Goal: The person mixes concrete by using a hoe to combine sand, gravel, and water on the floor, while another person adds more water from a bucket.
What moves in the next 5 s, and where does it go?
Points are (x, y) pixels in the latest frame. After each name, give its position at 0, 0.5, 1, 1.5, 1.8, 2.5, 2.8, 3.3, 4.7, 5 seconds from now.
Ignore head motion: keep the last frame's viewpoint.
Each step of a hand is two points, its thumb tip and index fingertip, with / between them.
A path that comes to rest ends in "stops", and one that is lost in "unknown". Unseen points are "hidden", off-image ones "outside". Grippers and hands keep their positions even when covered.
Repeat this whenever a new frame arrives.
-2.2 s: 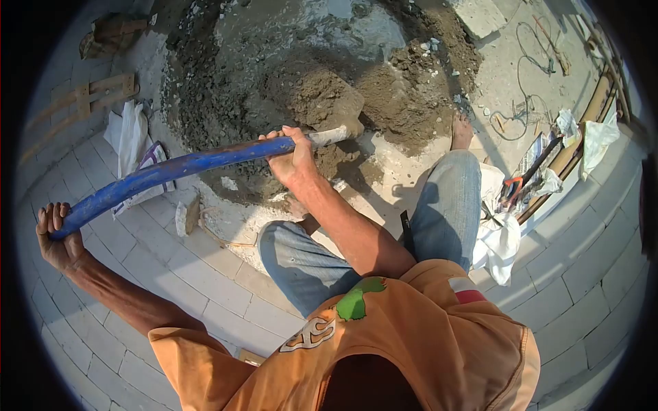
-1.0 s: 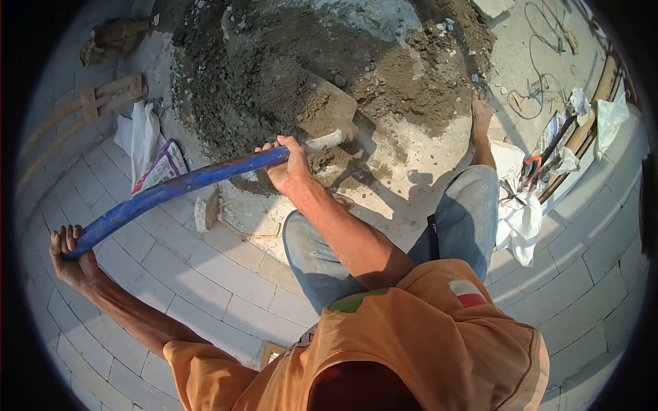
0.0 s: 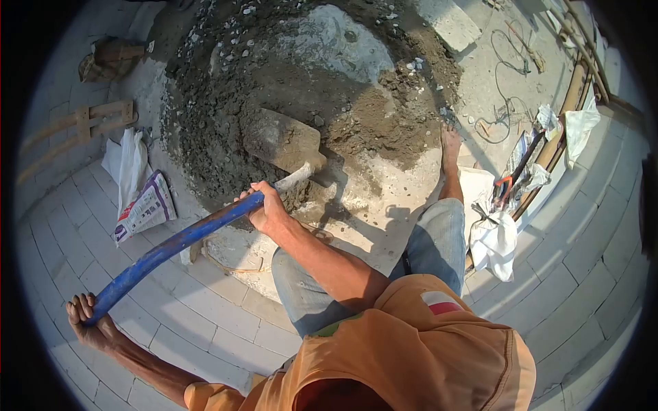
hoe with blue handle: (211, 224) (477, 128) (476, 93) (333, 81) (347, 118) (383, 142) (305, 134) (368, 134) (384, 157) (370, 179)
left hand: (75, 304)/(73, 307) (372, 157)/(363, 141) (433, 98)/(431, 99) (133, 152)/(130, 157) (169, 205)/(168, 212) (271, 172)/(265, 179) (132, 214)/(129, 217) (236, 190)/(236, 195) (283, 198)/(279, 195) (271, 192)/(269, 198)
right hand: (255, 182)/(256, 187) (497, 105)/(496, 107) (490, 73)/(493, 76) (384, 68)/(385, 71) (397, 87)/(398, 91) (432, 113)/(432, 116) (366, 104)/(368, 109) (428, 98)/(431, 100) (449, 115)/(451, 117) (436, 149)/(438, 151)

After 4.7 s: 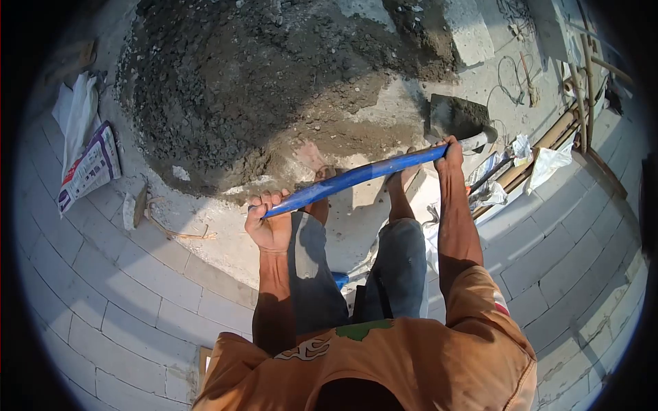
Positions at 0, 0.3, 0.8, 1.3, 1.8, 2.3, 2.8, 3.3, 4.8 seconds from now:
hoe with blue handle: (375, 171) (355, 190) (227, 199) (229, 181) (422, 122) (475, 38) outside (439, 58) (454, 6)
left hand: (261, 205)/(256, 201) (254, 207)/(250, 213) (69, 304)/(60, 295) (85, 286)/(82, 280) (293, 104)/(277, 94) outside unknown
right hand: (444, 134)/(445, 137) (418, 159)/(419, 162) (315, 143)/(317, 146) (295, 121)/(298, 125) (473, 114)/(476, 120) (482, 77)/(485, 81) outside (473, 82)/(472, 84) outside

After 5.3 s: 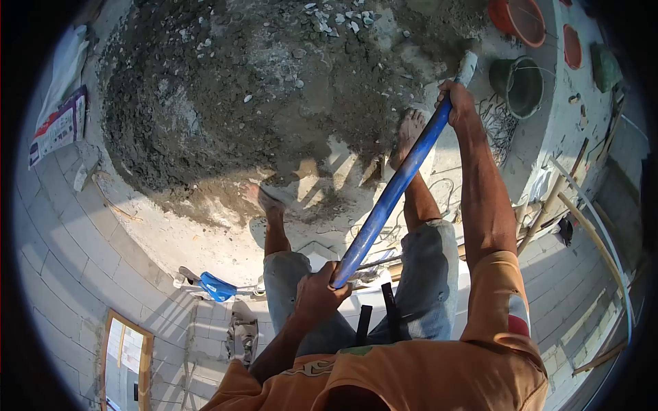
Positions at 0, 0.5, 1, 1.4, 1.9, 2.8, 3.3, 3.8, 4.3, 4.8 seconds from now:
hoe with blue handle: (413, 162) (348, 164) (323, 199) (196, 240) (375, 150) (272, 248) (210, 260) (349, 203) (287, 266) (157, 273)
left hand: (348, 280)/(337, 267) (288, 320)/(276, 310) (263, 344)/(251, 332) (161, 377)/(156, 371) (326, 274)/(321, 261) (238, 377)/(234, 365) (173, 330)/(170, 329) (340, 328)/(336, 315) (267, 365)/(262, 354) (242, 341)/(236, 332)
right hand: (442, 82)/(444, 84) (375, 95)/(374, 99) (350, 120)/(351, 125) (210, 175)/(216, 181) (401, 56)/(404, 61) (301, 170)/(301, 171) (219, 212)/(220, 214) (352, 119)/(356, 121) (307, 192)/(305, 192) (107, 235)/(109, 233)

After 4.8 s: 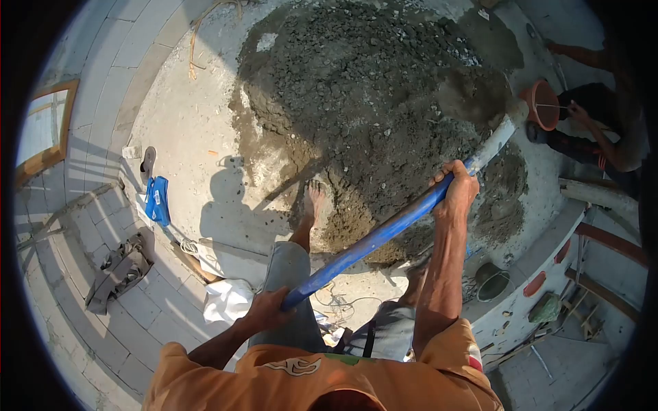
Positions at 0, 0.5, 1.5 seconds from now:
hoe with blue handle: (413, 213) (387, 237) (414, 273)
left hand: (294, 307)/(289, 294) (354, 339)/(351, 336) (367, 360)/(365, 355)
right hand: (450, 161)/(450, 162) (394, 192)/(397, 196) (426, 238)/(429, 241)

